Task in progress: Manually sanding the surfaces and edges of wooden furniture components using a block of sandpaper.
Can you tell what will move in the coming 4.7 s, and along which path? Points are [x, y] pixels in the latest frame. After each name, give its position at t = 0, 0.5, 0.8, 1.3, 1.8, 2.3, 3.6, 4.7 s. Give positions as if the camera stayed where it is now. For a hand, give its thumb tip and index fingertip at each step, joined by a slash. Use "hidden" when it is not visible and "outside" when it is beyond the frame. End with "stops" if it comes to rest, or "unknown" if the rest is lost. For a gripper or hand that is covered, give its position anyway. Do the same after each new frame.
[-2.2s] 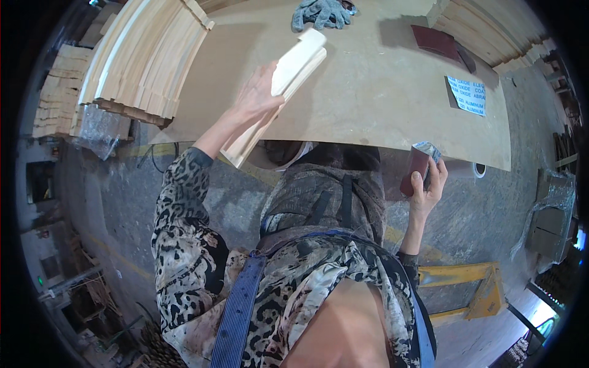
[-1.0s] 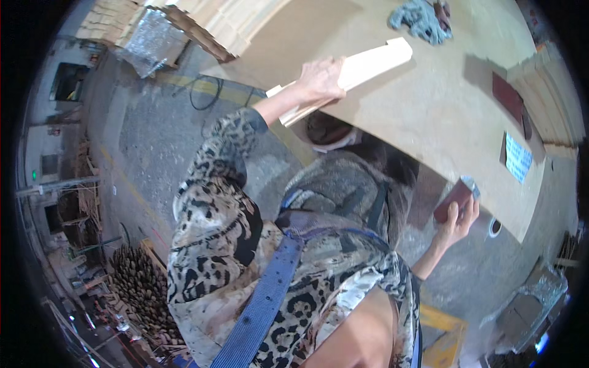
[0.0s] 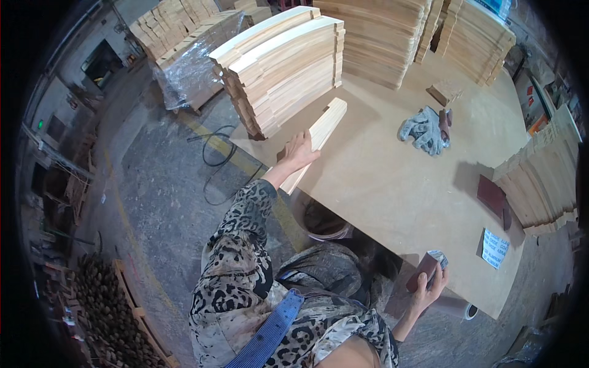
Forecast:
curved pale wooden slats: [311, 144] [330, 128] stops
curved pale wooden slat: [281, 39] [281, 39] [291, 36] [294, 46] [438, 247] [443, 268] [436, 264] [433, 266]
maroon sandpaper block: [426, 270] [428, 271] [426, 270] [430, 272] [439, 306] [440, 331] [456, 305] [458, 323]
left hand: [317, 153]/[304, 129] [300, 106]/[299, 85] [259, 69]/[248, 58] [285, 69]/[276, 66] [388, 239]/[408, 214] [407, 257]/[429, 240] [418, 254]/[441, 250] [415, 252]/[437, 246]
right hand: [422, 274]/[437, 265] [424, 274]/[438, 264] [422, 273]/[436, 264] [425, 278]/[440, 269] [442, 309]/[449, 300] [443, 334]/[448, 327] [449, 311]/[461, 306] [455, 321]/[465, 315]

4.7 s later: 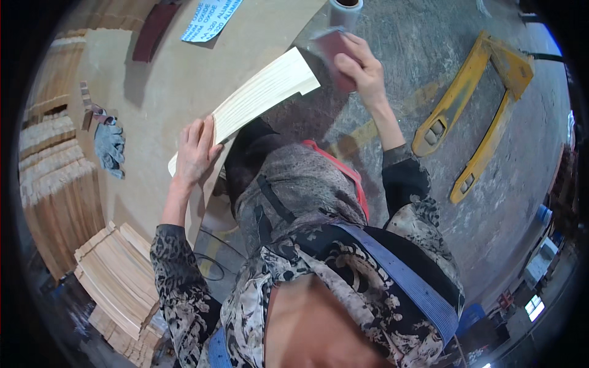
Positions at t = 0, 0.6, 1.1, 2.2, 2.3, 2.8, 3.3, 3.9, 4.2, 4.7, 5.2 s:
curved pale wooden slat: [247, 103] [244, 101] [238, 99] [253, 113] [254, 115] [253, 112] [251, 109] [246, 106] [219, 123] [220, 111] [248, 97]
maroon sandpaper block: [337, 59] [329, 112] [363, 87] [328, 60] [321, 64] [358, 104] [349, 94] [293, 140] [382, 108] [379, 114] [335, 90]
left hand: [222, 145]/[210, 118] [221, 140]/[212, 112] [210, 116]/[206, 114] [234, 146]/[227, 113] [236, 148]/[228, 116] [233, 142]/[228, 109] [235, 136]/[230, 106] [236, 132]/[229, 104] [205, 128]/[219, 105] [222, 132]/[204, 108] [214, 144]/[198, 119]
right hand: [329, 69]/[327, 45] [328, 111]/[329, 92] [366, 83]/[365, 68] [326, 73]/[324, 51] [323, 80]/[321, 57] [351, 110]/[356, 87] [341, 104]/[370, 92] [290, 137]/[306, 117] [376, 106]/[390, 96] [378, 111]/[387, 100] [325, 95]/[339, 70]

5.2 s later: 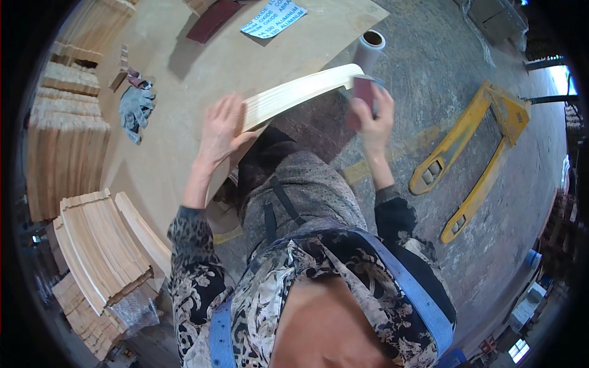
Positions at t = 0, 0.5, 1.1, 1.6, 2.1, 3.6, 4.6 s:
curved pale wooden slat: [285, 96] [292, 100] [282, 102] [272, 104] [273, 105] [299, 91] [307, 105]
maroon sandpaper block: [362, 101] [381, 78] [245, 104] [358, 68] [333, 83] [374, 74] [380, 110]
left hand: [244, 130]/[237, 102] [241, 140]/[221, 115] [243, 160]/[233, 142] [233, 157]/[229, 141] [227, 152]/[224, 134] [253, 134]/[238, 110] [248, 138]/[242, 109]
right hand: [354, 103]/[367, 87] [367, 76]/[367, 70] [240, 107]/[235, 99] [346, 73]/[344, 62] [325, 91]/[326, 78] [367, 80]/[394, 70] [375, 111]/[375, 96]

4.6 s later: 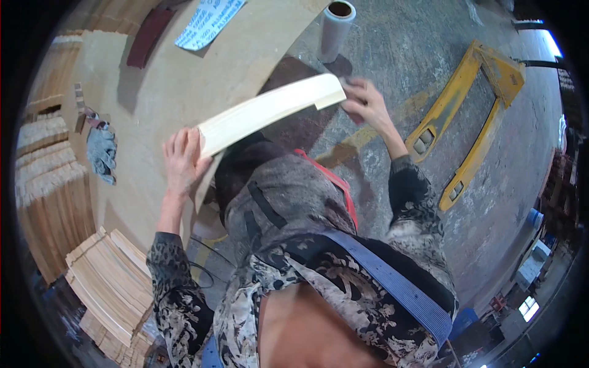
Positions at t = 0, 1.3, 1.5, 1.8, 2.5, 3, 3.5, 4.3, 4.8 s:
curved pale wooden slat: [266, 109] [253, 115] [231, 104] [216, 114] [222, 120] [226, 112] [224, 127] [219, 127] [212, 131]
maroon sandpaper block: [352, 99] [359, 82] [362, 57] [303, 56] [203, 184] [211, 151] [274, 30] [209, 175] [184, 154]
left hand: [211, 161]/[196, 133] [198, 159]/[187, 130] [175, 166]/[172, 152] [207, 161]/[193, 145] [189, 189]/[186, 176] [186, 191]/[185, 178] [188, 191]/[187, 177] [208, 189]/[191, 176] [210, 193]/[203, 184]
right hand: [346, 102]/[344, 83] [381, 66]/[361, 65] [386, 43]/[361, 36] [307, 46]/[302, 32] [216, 182]/[204, 172] [226, 132]/[218, 122] [265, 40]/[265, 26] [218, 169]/[208, 159] [186, 158]/[183, 144]

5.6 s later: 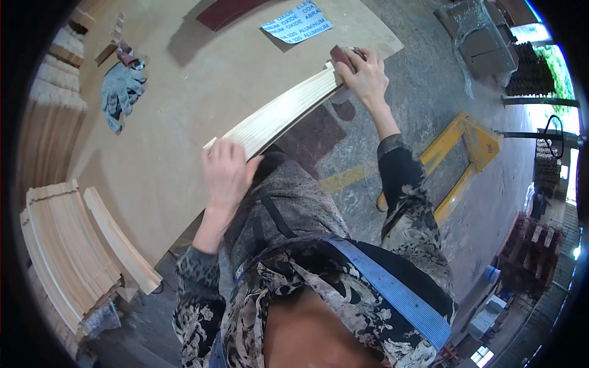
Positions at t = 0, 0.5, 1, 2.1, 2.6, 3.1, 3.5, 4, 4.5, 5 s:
curved pale wooden slat: [279, 113] [295, 77] [289, 92] [292, 93] [294, 92] [289, 87] [271, 84] [154, 167] [162, 209] [164, 207]
maroon sandpaper block: [346, 63] [360, 105] [342, 98] [364, 136] [350, 134] [343, 137] [367, 128] [261, 110] [170, 109] [163, 193]
left hand: [257, 158]/[245, 138] [301, 96]/[295, 69] [306, 101]/[308, 82] [302, 101]/[305, 80] [307, 99]/[312, 80] [310, 101]/[315, 81] [311, 116]/[326, 89] [150, 236]/[133, 235] [169, 270]/[152, 266] [186, 277]/[169, 268]
right hand: [342, 66]/[346, 53] [352, 115]/[362, 96] [349, 103]/[347, 85] [362, 135]/[373, 128] [339, 133]/[366, 132] [333, 149]/[342, 134] [394, 131]/[368, 112] [255, 110]/[257, 84] [170, 129]/[160, 112] [180, 203]/[161, 183]

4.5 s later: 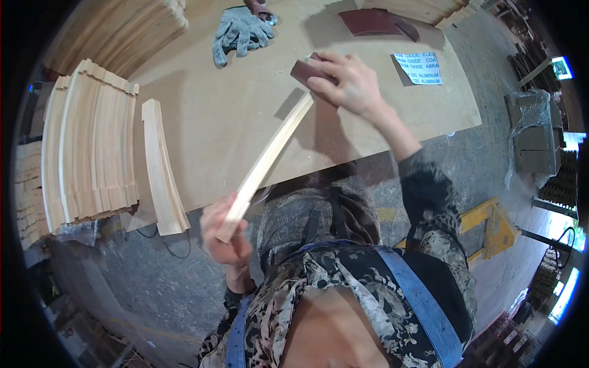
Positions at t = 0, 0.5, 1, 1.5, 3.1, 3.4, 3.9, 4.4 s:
curved pale wooden slat: [270, 158] [286, 158] [268, 143] [260, 144] [238, 115] [271, 56] [219, 102] [210, 146]
maroon sandpaper block: [316, 77] [290, 144] [260, 163] [243, 162] [345, 68] [327, 93] [340, 105] [289, 80]
left hand: [241, 221]/[218, 209] [266, 236]/[250, 219] [239, 201]/[214, 197] [234, 197]/[207, 196] [160, 116]/[128, 104] outside [118, 83]/[107, 76] [123, 181]/[114, 180]
right hand: [306, 94]/[302, 74] [303, 162]/[292, 134] [263, 179]/[254, 153] [246, 181]/[235, 158] [348, 65]/[346, 54] [327, 87]/[326, 78] [333, 105]/[333, 90] [299, 78]/[297, 62]

